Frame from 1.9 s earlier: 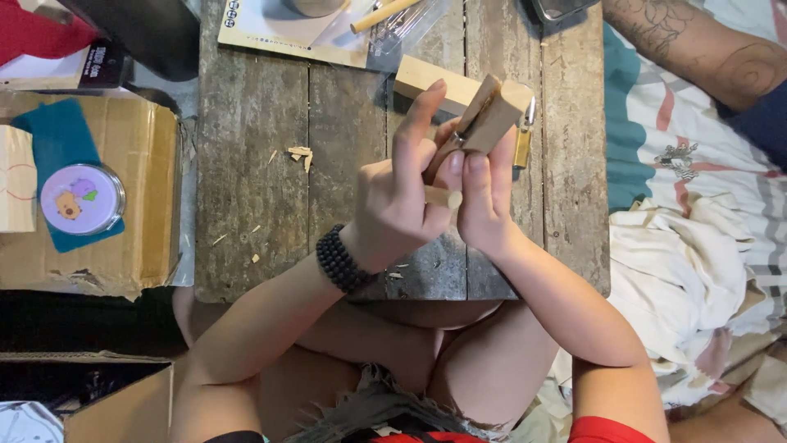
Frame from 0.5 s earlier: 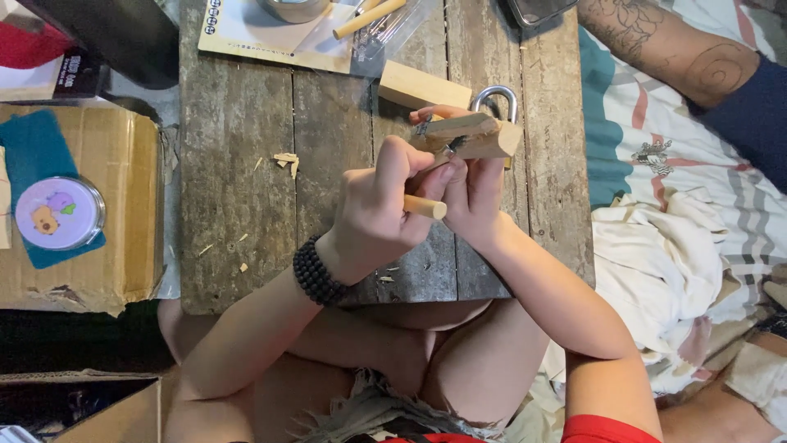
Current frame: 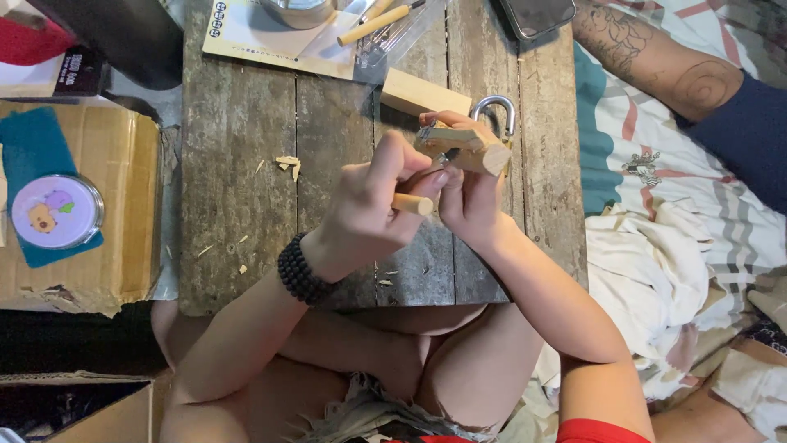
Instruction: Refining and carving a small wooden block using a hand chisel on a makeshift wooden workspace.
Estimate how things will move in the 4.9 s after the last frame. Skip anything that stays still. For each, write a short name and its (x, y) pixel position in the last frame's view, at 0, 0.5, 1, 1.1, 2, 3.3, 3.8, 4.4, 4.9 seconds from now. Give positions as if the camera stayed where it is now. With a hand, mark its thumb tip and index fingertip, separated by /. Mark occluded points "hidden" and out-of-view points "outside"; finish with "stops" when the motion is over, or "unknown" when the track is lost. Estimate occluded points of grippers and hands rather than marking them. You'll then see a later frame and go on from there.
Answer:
partly carved wooden block with blue marking: (465, 146) (459, 155) (468, 164) (469, 167) (454, 190) (450, 137) (428, 142) (445, 130) (450, 129)
wooden-handled chisel with narrow tip: (411, 203) (408, 223) (416, 230) (418, 231) (412, 242) (394, 194) (389, 202) (409, 209) (416, 208)
wooden-handled chisel with flat black blade: (441, 160) (449, 180) (443, 197) (442, 199) (439, 218) (414, 158) (404, 157) (421, 145) (424, 143)
left hand: (442, 173)/(424, 171) (445, 193)/(439, 177) (473, 233)/(440, 198) (475, 240)/(442, 201) (457, 245)/(430, 215) (428, 156)/(416, 175) (411, 159)/(406, 129) (423, 154)/(423, 122) (423, 153)/(422, 120)
right hand: (449, 170)/(448, 127) (439, 180)/(459, 137) (461, 193)/(464, 151) (466, 193)/(466, 154) (469, 146)/(419, 127) (420, 177)/(423, 132) (427, 177)/(421, 160) (430, 174)/(429, 136) (433, 171)/(429, 140)

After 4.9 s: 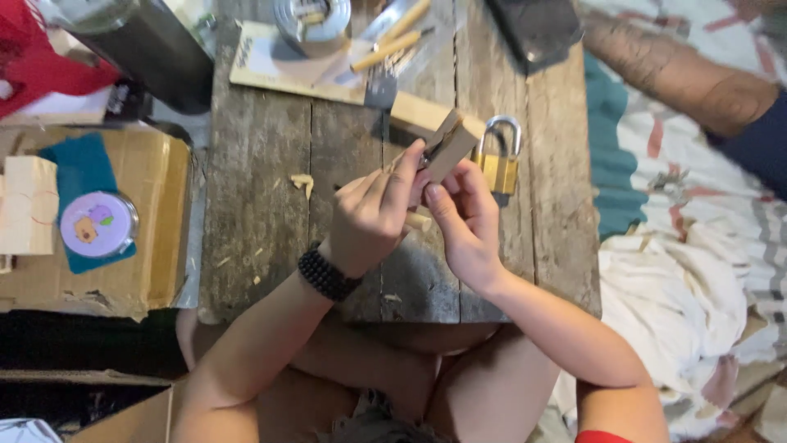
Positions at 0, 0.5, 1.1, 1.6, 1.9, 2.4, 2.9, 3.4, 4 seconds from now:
partly carved wooden block with blue marking: (448, 148) (446, 154) (454, 159) (453, 177) (460, 199) (471, 222) (458, 182) (442, 179) (456, 164)
wooden-handled chisel with narrow tip: (417, 220) (395, 195) (389, 195) (394, 204) (396, 218) (407, 264) (404, 230) (391, 205) (387, 186)
left hand: (423, 169)/(420, 140) (424, 166)/(429, 163) (419, 170)/(425, 195) (432, 182)/(431, 199) (440, 197)/(429, 224) (439, 234)/(438, 235) (451, 224)/(425, 213) (440, 197)/(418, 212) (422, 193)/(435, 193)
right hand: (433, 186)/(429, 158) (441, 169)/(446, 136) (437, 178)/(447, 146) (444, 181)/(446, 137) (445, 193)/(452, 151) (439, 204)/(445, 172) (424, 195)/(438, 140) (451, 164)/(440, 128) (465, 155)/(458, 123)

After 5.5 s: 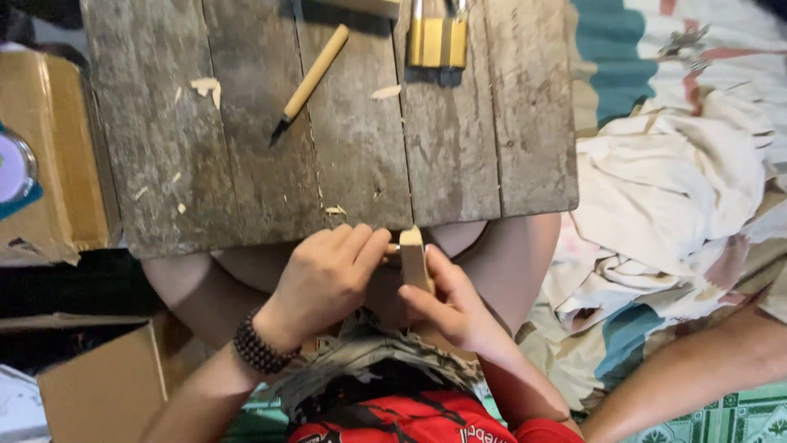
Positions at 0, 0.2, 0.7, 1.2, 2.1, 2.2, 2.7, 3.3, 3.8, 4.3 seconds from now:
partly carved wooden block with blue marking: (414, 261) (395, 268) (336, 307) (457, 239) (511, 159) (500, 163) (370, 112) (384, 89) (379, 74) (401, 47)
wooden-handled chisel with flat black blade: (392, 249) (375, 259) (255, 209) (308, 188) (342, 191) (335, 188) (294, 168) (218, 131) stops
left hand: (382, 248)/(385, 236) (370, 261)/(374, 244) (260, 221)/(255, 202) (307, 204)/(299, 188) (345, 189)/(326, 182) (314, 180)/(307, 174) (318, 113)/(319, 85) (330, 91)/(359, 64) (334, 92)/(339, 59) (386, 113)/(374, 106)
right hand: (402, 285)/(396, 275) (370, 290)/(371, 284) (340, 328)/(351, 316) (421, 261)/(419, 246) (487, 183)/(500, 155) (481, 190)/(493, 157) (387, 130)/(383, 84) (388, 106)/(406, 57) (387, 84)/(417, 23) (415, 98)/outside

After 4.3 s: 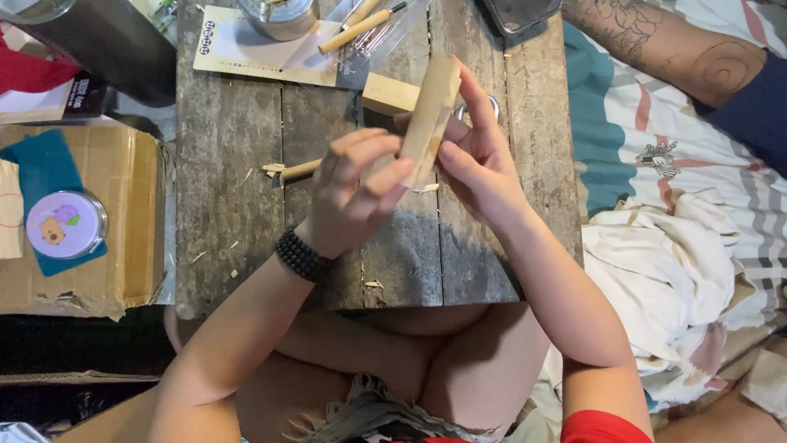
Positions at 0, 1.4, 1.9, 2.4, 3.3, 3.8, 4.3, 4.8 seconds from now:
partly carved wooden block with blue marking: (429, 119) (427, 126) (413, 138) (415, 141) (396, 135) (375, 171) (377, 155) (402, 126)
wooden-handled chisel with flat black blade: (299, 171) (299, 171) (299, 171) (299, 171) (336, 126) (334, 128) (333, 131) (332, 153)
left hand: (413, 167)/(408, 161) (396, 162)/(376, 135) (395, 166)/(409, 128) (401, 174)/(411, 131) (366, 143)/(372, 129) (347, 161)/(371, 147) (342, 144)/(374, 116) (377, 144)/(374, 140)
right hand: (439, 156)/(458, 68) (413, 163)/(455, 75) (402, 179)/(428, 83) (403, 188)/(458, 77) (408, 167)/(433, 92) (392, 199)/(391, 124) (390, 189)/(407, 103) (396, 176)/(410, 114)

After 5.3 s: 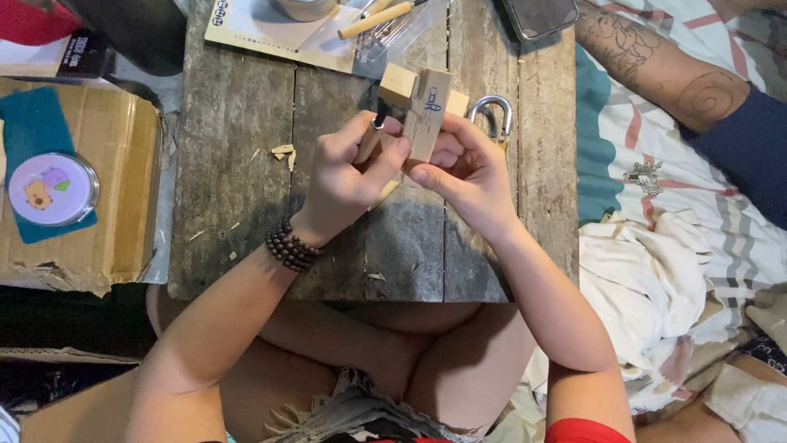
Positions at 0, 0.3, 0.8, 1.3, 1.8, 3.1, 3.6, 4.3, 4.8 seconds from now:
partly carved wooden block with blue marking: (427, 117) (427, 125) (426, 124) (464, 108) (489, 103) (416, 139) (434, 142) (444, 137) (425, 130)
wooden-handled chisel with flat black blade: (370, 137) (371, 132) (371, 133) (389, 133) (411, 151) (361, 130) (394, 153) (424, 160) (420, 152)
left hand: (402, 137)/(398, 142) (395, 132)/(400, 143) (401, 139)/(403, 140) (401, 141)/(411, 130) (423, 157)/(417, 158) (407, 143)/(397, 112) (407, 165)/(401, 123) (427, 174)/(428, 169) (427, 172)/(425, 168)
right hand: (412, 167)/(424, 113) (430, 154)/(429, 114) (430, 156)/(432, 115) (457, 135)/(469, 108) (479, 127)/(501, 87) (436, 157)/(486, 90) (441, 160)/(434, 115) (448, 169)/(453, 105) (406, 206)/(444, 94)

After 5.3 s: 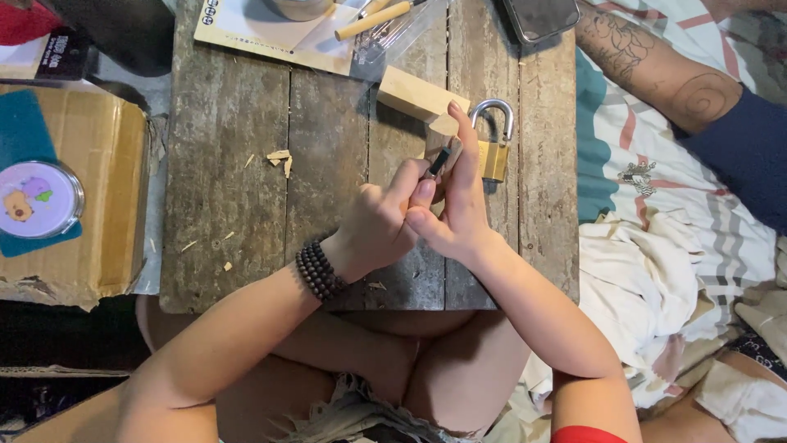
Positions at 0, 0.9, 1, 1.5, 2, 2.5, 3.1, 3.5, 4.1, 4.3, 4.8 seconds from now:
partly carved wooden block with blue marking: (443, 133) (417, 134) (426, 130) (429, 133) (431, 134) (435, 137) (436, 135) (432, 134) (433, 133) (424, 127) (428, 136)
wooden-handled chisel with flat black blade: (432, 171) (421, 154) (424, 157) (426, 161) (428, 162) (431, 165) (431, 165) (429, 163) (431, 162) (423, 156) (368, 138)
left hand: (426, 187)/(437, 174) (420, 167)/(427, 169) (421, 168)/(432, 167) (422, 170)/(432, 169) (422, 175)/(434, 174) (424, 177)/(432, 181) (425, 176)/(432, 178) (425, 176)/(433, 178) (424, 175)/(432, 177) (419, 176)/(426, 163) (399, 147)/(399, 122)
right hand: (411, 207)/(451, 110) (428, 164)/(424, 102) (440, 159)/(434, 103) (439, 165)/(434, 109) (442, 166)/(441, 113) (448, 168)/(445, 115) (448, 165)/(444, 112) (441, 165)/(441, 107) (441, 164)/(446, 106) (428, 158)/(431, 112) (409, 179)/(446, 96)

